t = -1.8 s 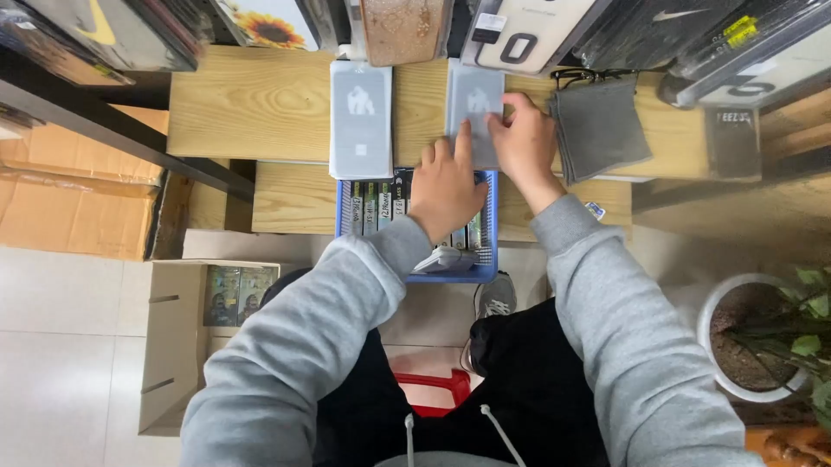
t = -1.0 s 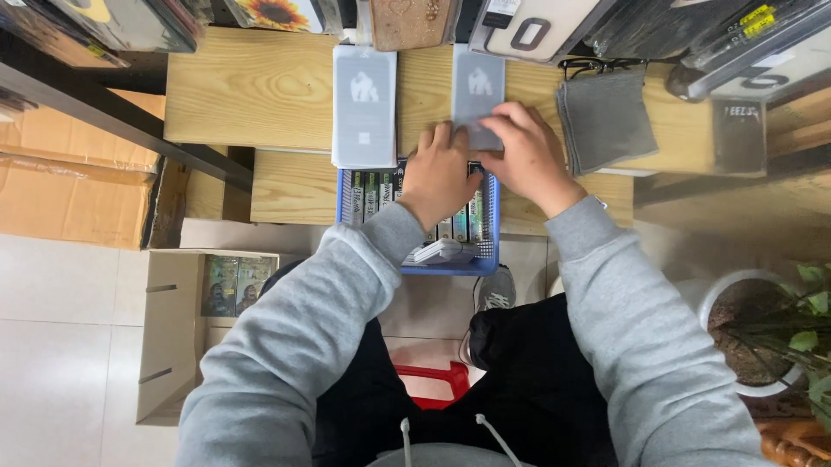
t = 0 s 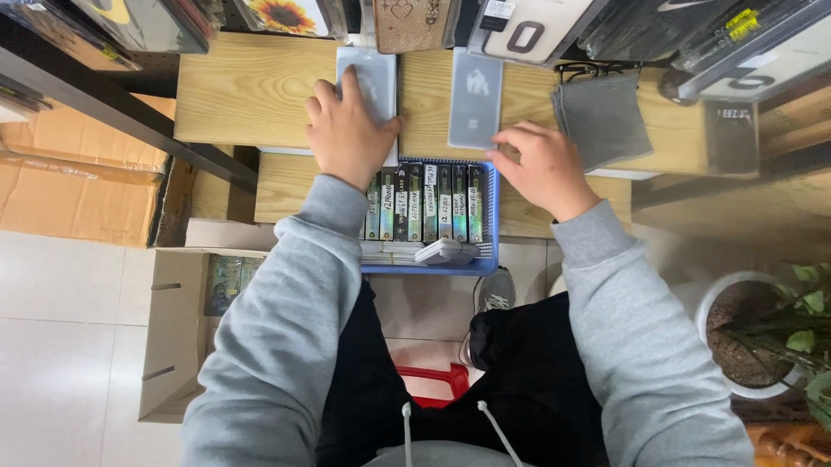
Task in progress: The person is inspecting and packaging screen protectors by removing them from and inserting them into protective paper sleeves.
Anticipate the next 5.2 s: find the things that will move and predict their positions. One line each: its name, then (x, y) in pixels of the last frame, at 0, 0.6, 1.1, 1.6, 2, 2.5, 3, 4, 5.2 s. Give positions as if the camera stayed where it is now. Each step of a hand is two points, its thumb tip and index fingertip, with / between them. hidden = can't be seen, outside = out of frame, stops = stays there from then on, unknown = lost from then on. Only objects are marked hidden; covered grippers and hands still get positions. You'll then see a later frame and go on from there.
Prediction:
white translucent paper sleeve: (371, 96) (368, 100) (454, 163) (459, 201) (467, 202) (471, 206) (468, 210) (508, 315) (464, 329)
black screen protector with gorilla logo: (371, 96) (368, 100) (454, 163) (459, 204) (467, 202) (476, 139) (469, 131) (565, 192) (471, 256)
left hand: (402, 122)/(347, 75) (375, 104)/(317, 60) (446, 153)/(449, 143) (423, 140)/(498, 153) (425, 144)/(512, 180) (432, 155)/(514, 191) (436, 157)/(510, 196) (512, 289)/(554, 287) (427, 185)/(512, 227)
right hand: (491, 152)/(494, 144) (455, 235)/(452, 208) (464, 206)/(465, 189) (434, 260)/(437, 283) (439, 255)/(441, 270) (446, 242)/(445, 242) (453, 252)/(450, 245) (633, 131)/(560, 113) (528, 193)/(488, 157)

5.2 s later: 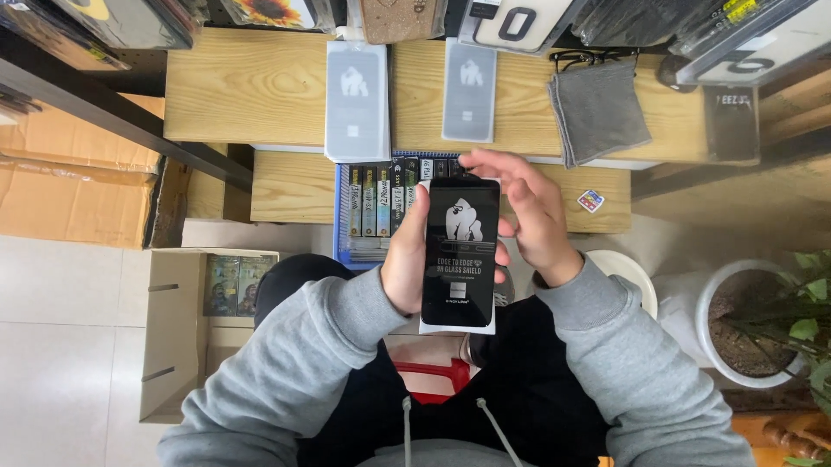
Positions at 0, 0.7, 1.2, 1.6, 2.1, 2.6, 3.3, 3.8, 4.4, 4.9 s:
white translucent paper sleeve: (454, 327) (446, 313) (422, 304) (411, 295) (408, 298) (438, 317) (419, 305) (402, 307) (428, 319) (430, 328)
black screen protector with gorilla logo: (461, 252) (449, 236) (428, 223) (415, 208) (418, 209) (444, 240) (428, 222) (421, 215) (442, 239) (456, 256)
left hand: (419, 180)/(507, 221) (414, 173)/(470, 180) (380, 145)/(439, 150) (363, 138)/(437, 146) (370, 151)/(438, 146) (415, 171)/(472, 170) (386, 160)/(454, 169) (375, 155)/(454, 183) (412, 174)/(469, 167) (436, 190)/(498, 229)
right hand: (522, 186)/(481, 150) (472, 240)/(446, 169) (442, 309)/(405, 234) (427, 343)/(386, 272) (437, 340)/(387, 282) (473, 253)/(433, 198) (438, 326)/(398, 259) (433, 355)/(384, 298) (461, 287)/(415, 229) (506, 236)/(474, 161)

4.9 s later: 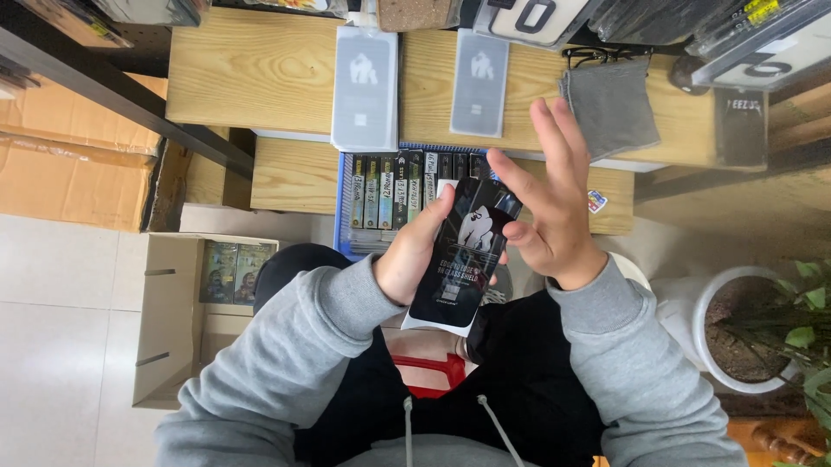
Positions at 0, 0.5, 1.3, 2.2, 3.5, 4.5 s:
white translucent paper sleeve: (435, 324) (417, 301) (426, 316) (438, 310) (426, 269) (414, 260)
black screen protector with gorilla logo: (464, 252) (437, 206) (459, 246) (460, 237) (400, 183) (413, 187)
left hand: (446, 184)/(507, 227) (393, 151)/(470, 176) (447, 182)/(494, 218) (436, 180)/(491, 185) (349, 133)/(436, 135) (355, 139)/(388, 104)
right hand: (519, 234)/(489, 156) (428, 336)/(385, 278) (481, 261)/(446, 188) (503, 220)/(501, 139) (478, 320)/(442, 230) (466, 337)/(423, 269)

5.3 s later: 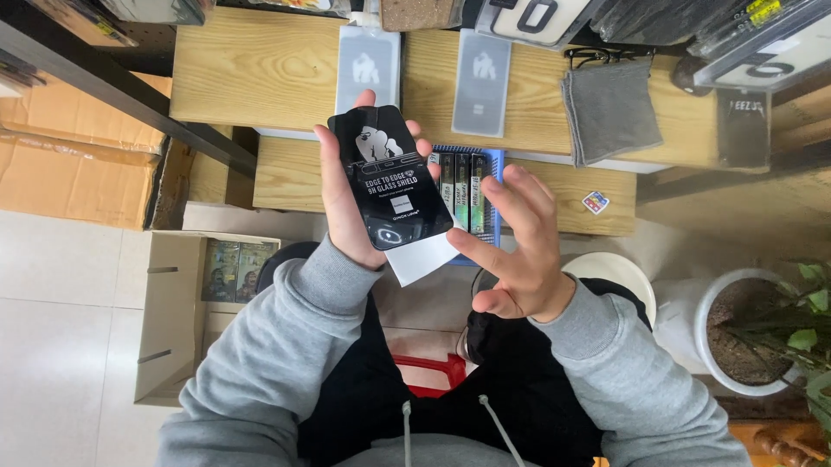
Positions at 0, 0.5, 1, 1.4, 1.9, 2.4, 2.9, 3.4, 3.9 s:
white translucent paper sleeve: (421, 258) (420, 258) (410, 256) (411, 240) (446, 244) (455, 203) (458, 206) (441, 216) (438, 203)
black screen protector with gorilla logo: (391, 178) (392, 179) (412, 185) (424, 188) (470, 214) (471, 220) (481, 195) (502, 209) (529, 205)
left hand: (321, 129)/(369, 95) (322, 128)/(373, 97) (355, 132)/(389, 105) (399, 146)/(409, 112) (469, 209)/(475, 137) (508, 237)/(481, 139) (509, 237)/(470, 138) (442, 178)/(453, 119) (424, 170)/(446, 127)
right hand: (487, 310)/(450, 237) (485, 314)/(451, 239) (472, 330)/(426, 259) (472, 323)/(422, 261) (500, 273)/(461, 206) (508, 240)/(485, 172) (490, 204)/(482, 142) (547, 169)/(491, 149) (592, 164)/(500, 162)

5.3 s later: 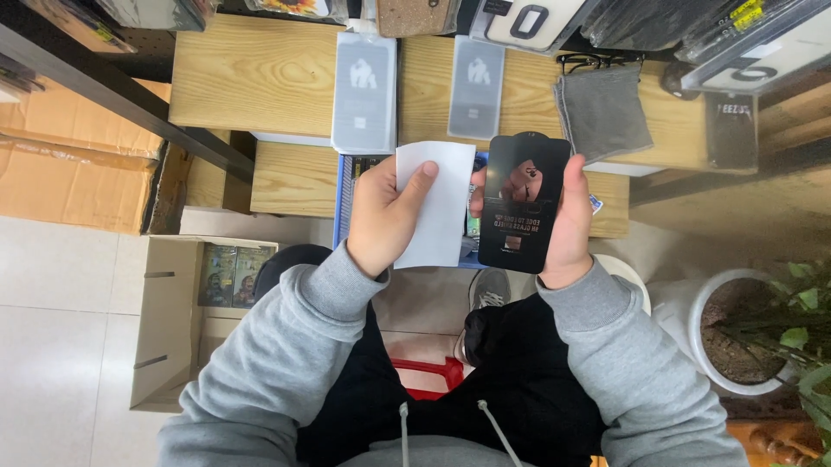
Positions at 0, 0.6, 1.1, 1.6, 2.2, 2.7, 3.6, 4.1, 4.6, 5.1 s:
white translucent paper sleeve: (435, 205) (438, 209) (438, 211) (437, 212) (437, 213) (438, 213) (436, 209) (455, 191) (452, 202) (457, 220)
black screen protector with gorilla logo: (522, 202) (523, 202) (519, 200) (517, 200) (516, 200) (516, 201) (516, 201) (579, 165) (540, 164) (487, 170)
left hand: (431, 152)/(434, 170) (434, 158)/(438, 172) (438, 163)/(441, 178) (441, 168)/(441, 185) (440, 173)/(441, 187) (445, 170)/(445, 187) (446, 171)/(439, 185) (450, 192)/(445, 189) (450, 197)/(455, 191) (464, 199)/(460, 198)
right hand: (577, 165)/(489, 168) (577, 159)/(497, 158) (576, 149)/(504, 128) (572, 146)/(500, 132) (569, 144)/(492, 148) (569, 150)/(496, 131) (558, 188)/(513, 138) (666, 145)/(628, 104) (610, 137)/(586, 128) (509, 177)/(505, 146)

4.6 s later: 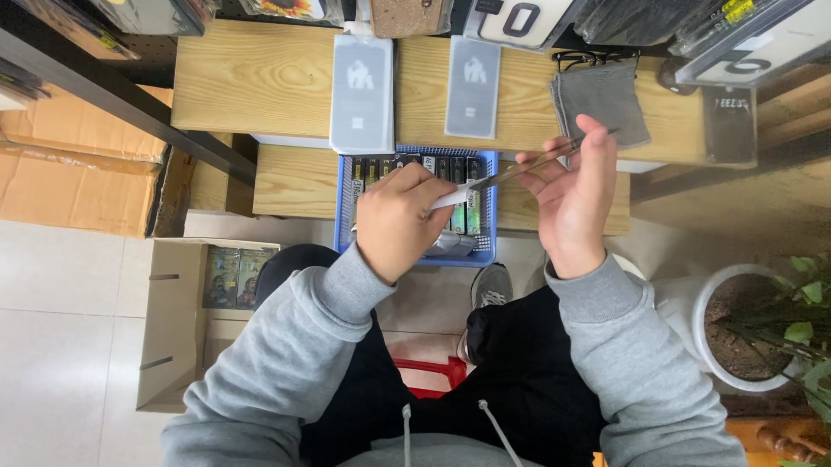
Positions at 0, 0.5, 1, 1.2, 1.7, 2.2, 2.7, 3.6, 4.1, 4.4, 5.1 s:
white translucent paper sleeve: (448, 200) (454, 217) (454, 223) (452, 227) (429, 200) (429, 189) (472, 219) (466, 231) (445, 245) (423, 216) (429, 159)
black screen protector with gorilla logo: (535, 161) (482, 167) (454, 223) (452, 227) (429, 204) (429, 193) (472, 222) (466, 233) (445, 248) (423, 218) (429, 163)
left hand: (447, 195)/(451, 189) (460, 197)/(456, 195) (468, 189)/(466, 191) (469, 192)/(466, 195) (419, 151)/(422, 164) (405, 143)/(410, 147) (473, 198)/(462, 210) (483, 226)/(464, 225) (451, 179)/(461, 197) (383, 148)/(401, 176) (400, 148)/(407, 159)
right hand: (603, 132)/(580, 124) (503, 174)/(500, 143) (473, 199)/(477, 170) (470, 202)/(474, 181) (424, 267)/(417, 264) (420, 254)/(415, 270) (482, 184)/(471, 214) (505, 168)/(493, 186) (463, 196)/(464, 227) (420, 249)/(415, 265) (437, 224)/(427, 253)

